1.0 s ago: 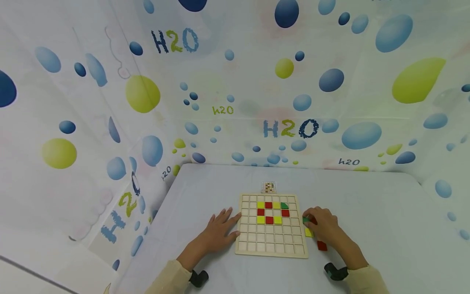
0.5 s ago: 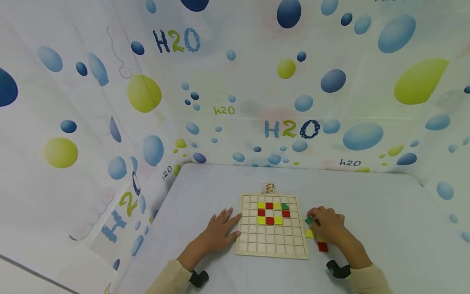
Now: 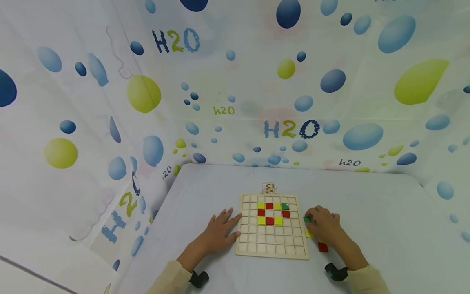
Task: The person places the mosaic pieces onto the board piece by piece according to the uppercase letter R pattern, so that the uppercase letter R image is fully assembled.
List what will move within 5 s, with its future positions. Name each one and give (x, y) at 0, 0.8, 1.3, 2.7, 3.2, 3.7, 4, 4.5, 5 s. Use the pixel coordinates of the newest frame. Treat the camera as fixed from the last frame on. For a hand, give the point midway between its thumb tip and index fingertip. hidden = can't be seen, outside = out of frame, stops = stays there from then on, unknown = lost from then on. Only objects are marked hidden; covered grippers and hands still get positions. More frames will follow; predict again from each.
green quarter-circle tile: (308, 220) (287, 221) stops
red square tile: hidden (321, 221) (321, 221) (313, 218) (311, 218) (294, 216) (275, 220) (261, 229) (260, 229)
right hand: (300, 221) (280, 224) (280, 224) (303, 219) (302, 220) (286, 217) (266, 222) (254, 233) (257, 232)

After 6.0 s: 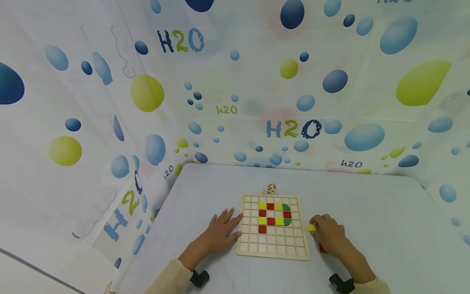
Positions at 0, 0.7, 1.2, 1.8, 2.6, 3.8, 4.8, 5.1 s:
yellow square tile: (311, 227) (309, 221) (298, 220) (271, 229) stops
yellow square tile: (329, 229) (329, 229) (329, 229) (329, 229) (329, 229) (319, 224) (292, 221) (272, 227)
right hand: (304, 230) (300, 223) (290, 221) (263, 232) (270, 232) (310, 225) (283, 224) (262, 232)

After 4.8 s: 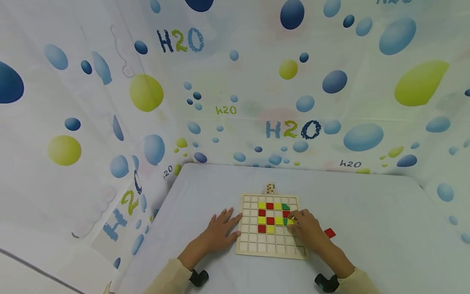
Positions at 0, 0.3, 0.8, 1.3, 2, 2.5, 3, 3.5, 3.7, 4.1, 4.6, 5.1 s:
yellow square tile: (291, 221) (271, 227) (262, 237) stops
red square tile: (330, 233) (330, 233) (330, 233) (330, 233) (330, 232) (321, 224) (307, 221) (282, 236) stops
right hand: (282, 224) (261, 232) (256, 241) (269, 236) (327, 233) (314, 225) (299, 223) (274, 237) (272, 241) (273, 241) (283, 242) (311, 250)

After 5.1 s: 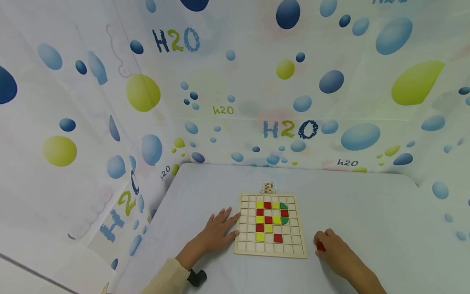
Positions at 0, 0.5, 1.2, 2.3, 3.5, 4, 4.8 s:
red square tile: (320, 245) (312, 239) (308, 233) (260, 247) stops
yellow square tile: (322, 238) (322, 238) (322, 238) (322, 238) hidden (323, 232) (295, 234)
right hand: (308, 249) (303, 241) (301, 236) (252, 249) (301, 234) (316, 233) (287, 236)

